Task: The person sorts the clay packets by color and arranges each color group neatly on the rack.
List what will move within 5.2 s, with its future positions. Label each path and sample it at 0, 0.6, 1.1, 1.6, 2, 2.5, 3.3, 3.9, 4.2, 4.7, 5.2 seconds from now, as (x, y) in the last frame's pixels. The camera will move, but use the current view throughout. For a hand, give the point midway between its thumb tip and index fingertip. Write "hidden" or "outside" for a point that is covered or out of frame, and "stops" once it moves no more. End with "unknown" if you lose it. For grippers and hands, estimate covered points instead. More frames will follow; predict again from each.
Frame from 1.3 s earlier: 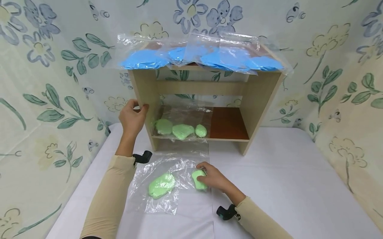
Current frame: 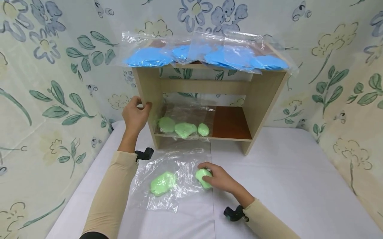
small green clay packet: (203, 177) (206, 175) (208, 172) (212, 166) (214, 159) (218, 151) (234, 111) (230, 137) (233, 127) (228, 129) (222, 128)
right hand: (203, 174) (206, 172) (209, 169) (212, 164) (214, 157) (219, 149) (237, 105) (234, 130) (237, 122) (229, 124) (220, 129)

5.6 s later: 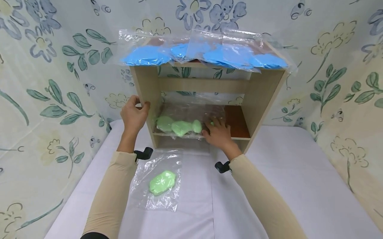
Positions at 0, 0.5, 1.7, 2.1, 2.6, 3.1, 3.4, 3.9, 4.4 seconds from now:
large green clay packet: (162, 183) (162, 183) (162, 183) (162, 183) (166, 179) (184, 178) (193, 174) (195, 171) (199, 173)
right hand: (208, 125) (209, 122) (189, 170) (182, 172) (185, 171) (199, 165) (207, 163) (208, 157) (204, 166)

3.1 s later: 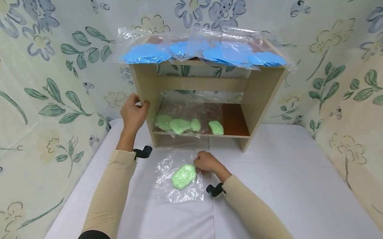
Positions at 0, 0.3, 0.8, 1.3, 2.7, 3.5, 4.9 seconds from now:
large green clay packet: (184, 176) (193, 172) (195, 170) (199, 171) (214, 163) (226, 155) (234, 134)
right hand: (199, 163) (207, 161) (207, 156) (204, 165) (219, 156) (232, 150) (245, 128)

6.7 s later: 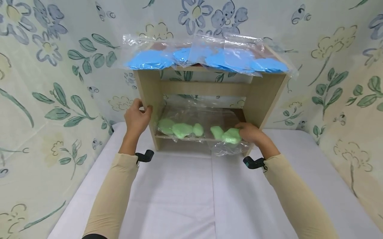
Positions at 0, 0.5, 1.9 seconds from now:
large green clay packet: (232, 136) (230, 129) (231, 128)
right hand: (242, 128) (241, 125) (225, 161)

